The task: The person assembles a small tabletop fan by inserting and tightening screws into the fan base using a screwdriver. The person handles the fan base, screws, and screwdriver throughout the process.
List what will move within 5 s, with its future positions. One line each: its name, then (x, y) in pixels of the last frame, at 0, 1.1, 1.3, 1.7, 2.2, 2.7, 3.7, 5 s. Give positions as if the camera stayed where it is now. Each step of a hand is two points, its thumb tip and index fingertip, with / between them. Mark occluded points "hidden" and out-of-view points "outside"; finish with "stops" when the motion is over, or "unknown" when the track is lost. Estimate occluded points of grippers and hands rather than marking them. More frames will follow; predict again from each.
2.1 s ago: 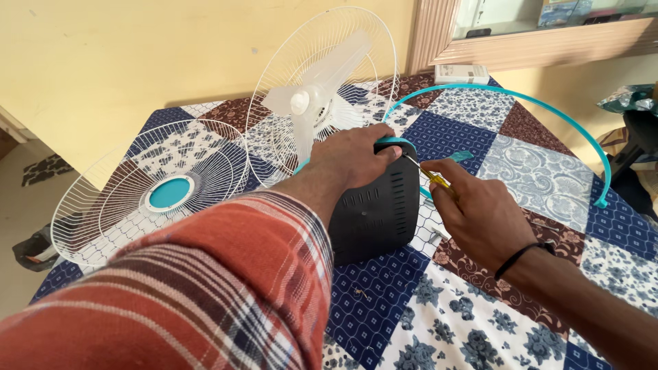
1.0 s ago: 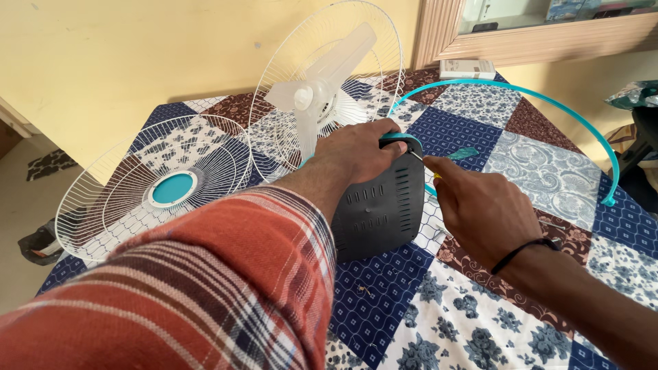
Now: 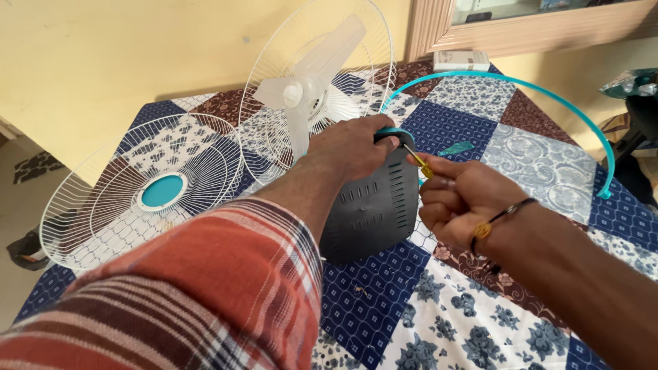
yellow-handled screwdriver: (426, 170) (443, 174) (445, 172) (439, 168) (436, 168) (434, 166) (420, 174) (432, 166)
left hand: (393, 143)/(389, 130) (401, 147)/(388, 127) (405, 146)/(392, 126) (407, 143)/(391, 136) (408, 143)/(394, 132) (407, 144)/(393, 130) (398, 147)/(391, 132) (399, 149)/(392, 132)
right hand: (435, 157)/(413, 159) (432, 179)/(428, 166) (434, 178)/(431, 167) (440, 174)/(436, 164) (435, 174)/(431, 164) (435, 173)/(432, 162) (427, 165)/(408, 162) (431, 171)/(432, 165)

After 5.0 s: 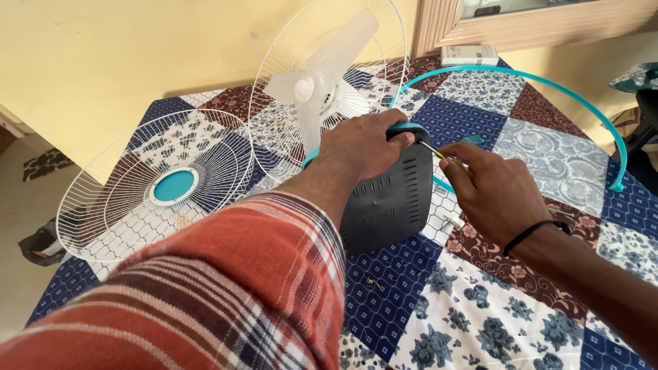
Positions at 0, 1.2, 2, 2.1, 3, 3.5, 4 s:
yellow-handled screwdriver: (444, 157) (437, 166) (451, 168) (450, 168) (436, 153) (432, 151) (431, 160)
left hand: (411, 140)/(403, 124) (409, 142)/(401, 121) (402, 121)/(395, 119) stops
right hand: (444, 162)/(445, 157) (451, 157)/(418, 157) (445, 173)/(447, 169) (440, 172)/(444, 170) (439, 159)/(439, 164) (444, 150)/(425, 170) (442, 154)/(417, 154)

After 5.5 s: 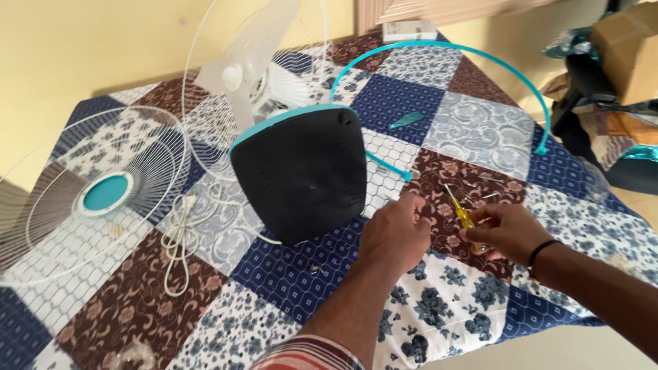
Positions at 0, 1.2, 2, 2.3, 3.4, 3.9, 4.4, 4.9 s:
yellow-handled screwdriver: (465, 218) (410, 207) stops
small black rubber foot: hidden (449, 196) (449, 196) (449, 196) (449, 196) (449, 196) (454, 203) (492, 147)
small metal screw: hidden hidden (471, 199) (482, 205) (461, 191) (424, 174) (442, 176) hidden
left hand: (425, 221)/(417, 203) (422, 238)/(424, 224) (449, 219)/(451, 216) (471, 196)/(466, 191) (455, 189)/(450, 188) (441, 178)/(434, 176) (437, 162)/(433, 165) (479, 124)/(472, 119)
right hand: (465, 233)/(471, 224) (505, 222)/(497, 221) (521, 222)/(514, 227) (531, 203)/(521, 208) (528, 201)/(520, 205) (465, 196)/(451, 187) (458, 205)/(452, 202) (497, 148)/(492, 145)

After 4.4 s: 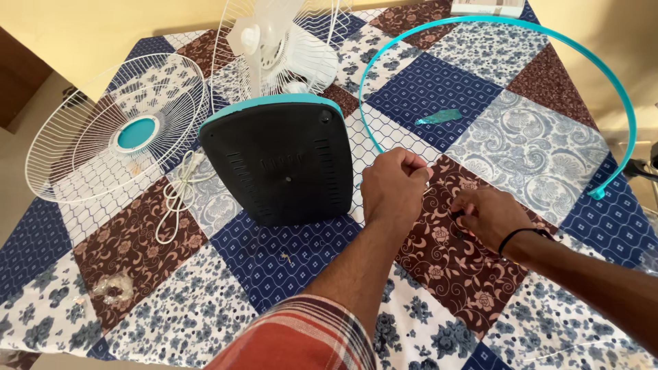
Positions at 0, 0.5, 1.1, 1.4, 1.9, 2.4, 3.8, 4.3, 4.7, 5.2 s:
small black rubber foot: (456, 214) (510, 164) outside outside outside (641, 51) (653, 29) outside outside outside
small metal screw: (427, 188) hidden hidden hidden outside hidden hidden hidden hidden hidden
left hand: (429, 171)/(423, 172) (486, 136)/(482, 128) outside outside (657, 37)/(655, 27) (629, 57)/(623, 53) (644, 39)/(629, 30) outside outside outside
right hand: (462, 217)/(458, 212) (519, 166)/(516, 161) outside outside outside outside/(637, 47) outside/(652, 28) outside outside outside

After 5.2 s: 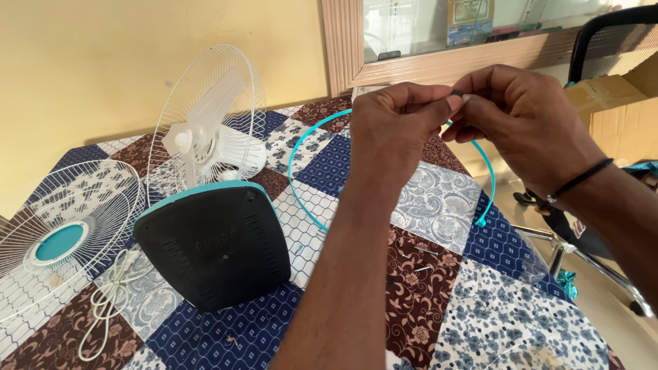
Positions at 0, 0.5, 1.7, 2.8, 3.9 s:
table fan with black and teal base: (216, 244) (216, 244) (216, 244) (216, 244) (152, 254)
small black rubber foot: (456, 95) (465, 96) (451, 92) (410, 156) (211, 201)
left hand: (455, 101)/(449, 93) (452, 91)/(453, 96) (444, 86)/(436, 99) (307, 132)/(306, 130) (156, 239)/(163, 178)
right hand: (460, 98)/(452, 104) (470, 94)/(464, 99) (456, 95)/(444, 91) (420, 157)/(412, 158) (213, 204)/(219, 207)

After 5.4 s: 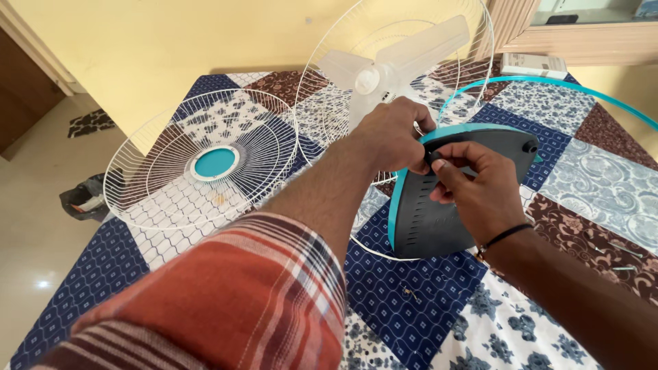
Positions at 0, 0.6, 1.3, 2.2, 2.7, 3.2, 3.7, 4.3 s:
yellow-handled screwdriver: (498, 243) (498, 243) (498, 243) (498, 243) (498, 243) (498, 243) (513, 230) (492, 233)
table fan with black and teal base: (442, 200) (434, 196) (429, 195) (438, 183) (449, 189) (400, 181) stops
small black rubber foot: (434, 158) (431, 154) (421, 153) stops
left hand: (424, 173)/(427, 132) (422, 171)/(426, 129) (417, 171)/(418, 134) (421, 155)/(420, 130) (434, 178)/(416, 125) (535, 150)/(550, 98) (523, 259)/(522, 245) (491, 258)/(493, 247)
right hand: (437, 163)/(433, 161) (435, 159)/(431, 156) (426, 154)/(431, 161) (450, 179)/(454, 189) (480, 179)/(483, 189) (532, 187)/(528, 195) outside outside

